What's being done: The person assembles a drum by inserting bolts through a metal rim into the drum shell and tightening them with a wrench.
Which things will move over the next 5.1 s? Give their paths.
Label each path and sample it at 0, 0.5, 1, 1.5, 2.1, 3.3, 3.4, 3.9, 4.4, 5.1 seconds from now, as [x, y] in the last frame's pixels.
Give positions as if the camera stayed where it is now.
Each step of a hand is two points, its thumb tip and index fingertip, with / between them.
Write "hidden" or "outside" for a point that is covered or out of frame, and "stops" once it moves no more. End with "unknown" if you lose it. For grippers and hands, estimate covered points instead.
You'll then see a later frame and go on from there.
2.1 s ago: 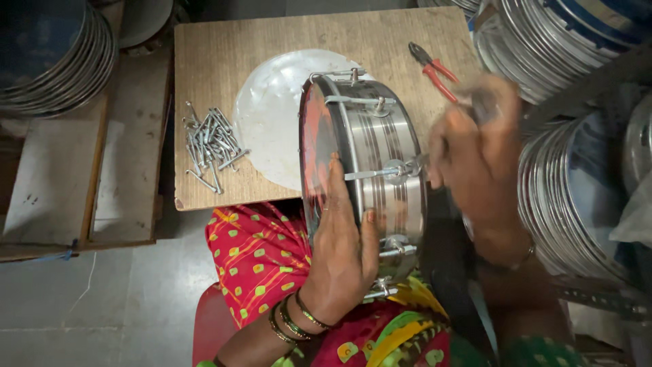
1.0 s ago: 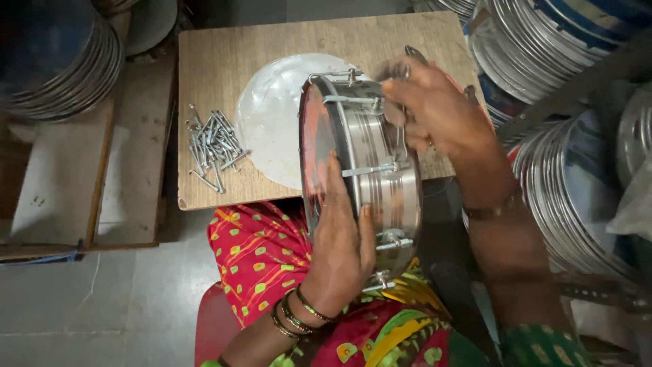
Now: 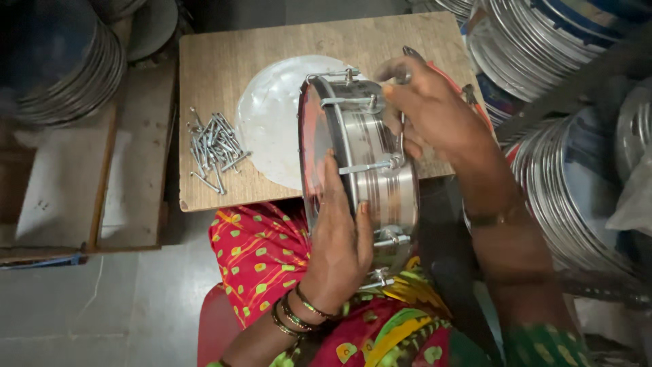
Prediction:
large silver wrench: [401, 117] [437, 192] [437, 136] [453, 178] [425, 128] [441, 107] [466, 132] [442, 151] [465, 131] [402, 114]
right hand: [392, 80]/[383, 70] [444, 204]/[468, 193] [452, 126]/[458, 99] [457, 165]/[491, 139] [436, 100]/[445, 64] [451, 75]/[466, 52] [477, 118]/[502, 103] [434, 138]/[455, 118] [475, 115]/[503, 90] [392, 84]/[390, 62]

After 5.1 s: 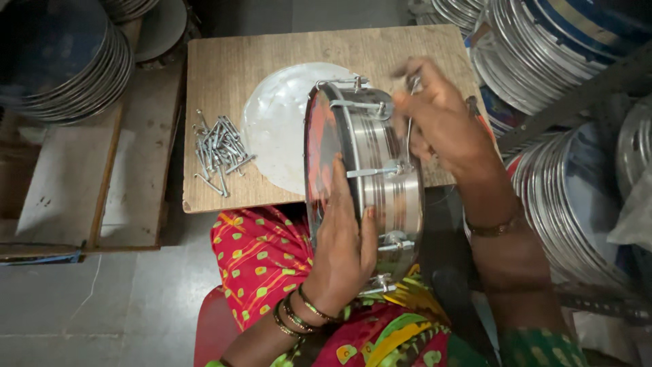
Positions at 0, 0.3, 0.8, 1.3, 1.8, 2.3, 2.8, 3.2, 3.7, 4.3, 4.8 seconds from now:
large silver wrench: [411, 122] [464, 171] [426, 130] [453, 169] [413, 125] [436, 188] [411, 119] [445, 179] [422, 127] [446, 170] [455, 121]
right hand: [402, 93]/[400, 72] [475, 148]/[509, 134] [426, 111]/[433, 80] [469, 153]/[503, 138] [405, 101]/[400, 75] [422, 195]/[444, 197] [403, 100]/[399, 80] [455, 179]/[473, 164] [416, 99]/[413, 76] [444, 165]/[471, 162] [450, 95]/[463, 58]

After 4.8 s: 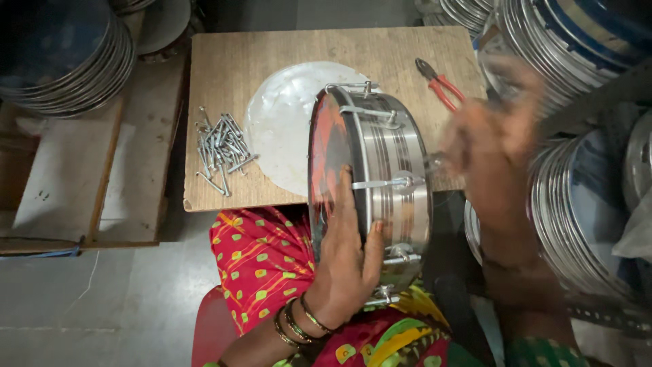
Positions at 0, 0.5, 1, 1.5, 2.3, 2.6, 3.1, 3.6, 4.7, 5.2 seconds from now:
steel drum with red and black head: [370, 190] [368, 186] [366, 192] [368, 186] [367, 185] [369, 188] [366, 196] [307, 201] [343, 153] [347, 154]
large silver wrench: [469, 133] [453, 152] [489, 147] [449, 142] [453, 163] [427, 129] [478, 152] [381, 180] hidden [418, 141]
left hand: [375, 225]/[342, 172] [376, 227]/[341, 173] [375, 228]/[340, 174] [378, 224]/[343, 170] [375, 228]/[340, 174] [372, 224]/[339, 169] [367, 223]/[334, 172] [263, 246]/[226, 201] [309, 239]/[281, 201] [329, 241]/[303, 207]
right hand: [464, 106]/[480, 68] [452, 138]/[469, 108] [490, 138]/[524, 109] [446, 126]/[456, 90] [454, 157]/[473, 133] [416, 105]/[411, 76] [487, 118]/[476, 104] [377, 165]/[367, 165] [368, 112]/[357, 119] [431, 118]/[418, 115]

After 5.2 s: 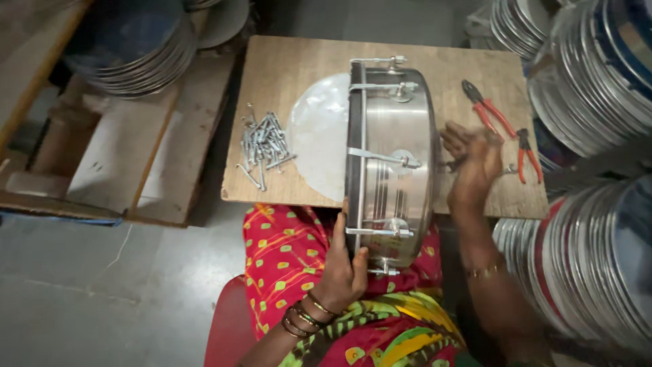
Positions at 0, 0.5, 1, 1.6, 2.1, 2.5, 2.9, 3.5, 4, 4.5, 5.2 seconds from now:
steel drum with red and black head: [391, 165] [392, 169] [392, 164] [393, 164] [388, 165] [387, 168] [394, 171] [401, 175] stops
large silver wrench: [464, 161] [429, 224] [431, 222] [537, 191] [463, 209] [466, 155] [506, 189] [491, 178] [477, 232] [454, 154] [476, 184]
left hand: [362, 248]/[341, 210] [366, 251]/[347, 198] [379, 194]/[358, 149] [381, 213]/[362, 170] [383, 217]/[364, 173] [383, 218]/[367, 176] [391, 225]/[368, 182] [397, 232]/[370, 187] [391, 229]/[363, 183] [389, 226]/[360, 178] [387, 226]/[359, 179]
right hand: [481, 140]/[467, 135] [432, 224]/[428, 219] [435, 225]/[433, 218] [544, 185]/[528, 174] [470, 219]/[503, 207] [465, 135]/[480, 109] [512, 184]/[554, 154] [494, 169]/[519, 142] [492, 252]/[501, 217] [463, 119]/[465, 96] [475, 166]/[492, 141]

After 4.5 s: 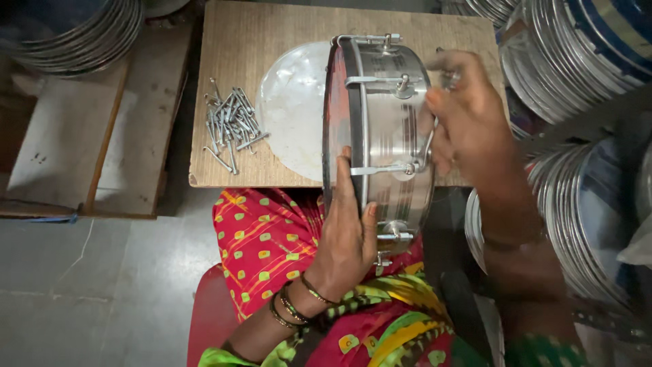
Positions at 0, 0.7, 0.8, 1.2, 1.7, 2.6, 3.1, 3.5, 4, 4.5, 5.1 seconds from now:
large silver wrench: [434, 124] [461, 155] [440, 134] [502, 203] [446, 137] [448, 132] [456, 205] [442, 133] [467, 208] [498, 157] [447, 144]
left hand: [371, 205]/[337, 157] [368, 206]/[336, 158] [372, 208]/[341, 161] [378, 215]/[349, 167] [378, 215]/[349, 167] [376, 211]/[348, 164] [373, 210]/[344, 161] [374, 211]/[347, 165] stops
right hand: [442, 86]/[443, 60] [459, 135]/[476, 107] [442, 99]/[446, 72] [540, 211]/[465, 174] [440, 115]/[442, 77] [439, 113]/[459, 55] [445, 213]/[491, 218] [432, 110]/[433, 75] [456, 204]/[476, 205] [503, 138]/[553, 99] [444, 111]/[452, 73]

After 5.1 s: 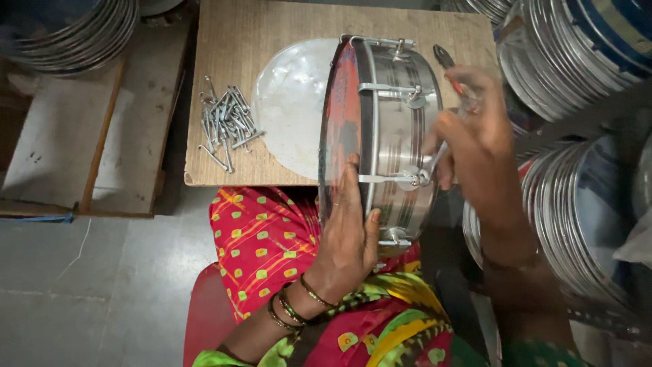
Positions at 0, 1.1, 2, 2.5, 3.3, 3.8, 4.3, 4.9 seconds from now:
large silver wrench: [446, 143] [498, 154] [525, 158] [439, 183] [439, 183] [439, 186] [439, 181] [422, 249]
right hand: [444, 109]/[452, 71] [506, 145]/[543, 118] [542, 115]/[534, 99] [421, 185]/[421, 167] [420, 175]/[423, 163] [417, 177]/[421, 164] [418, 172]/[419, 160] [406, 250]/[409, 243]

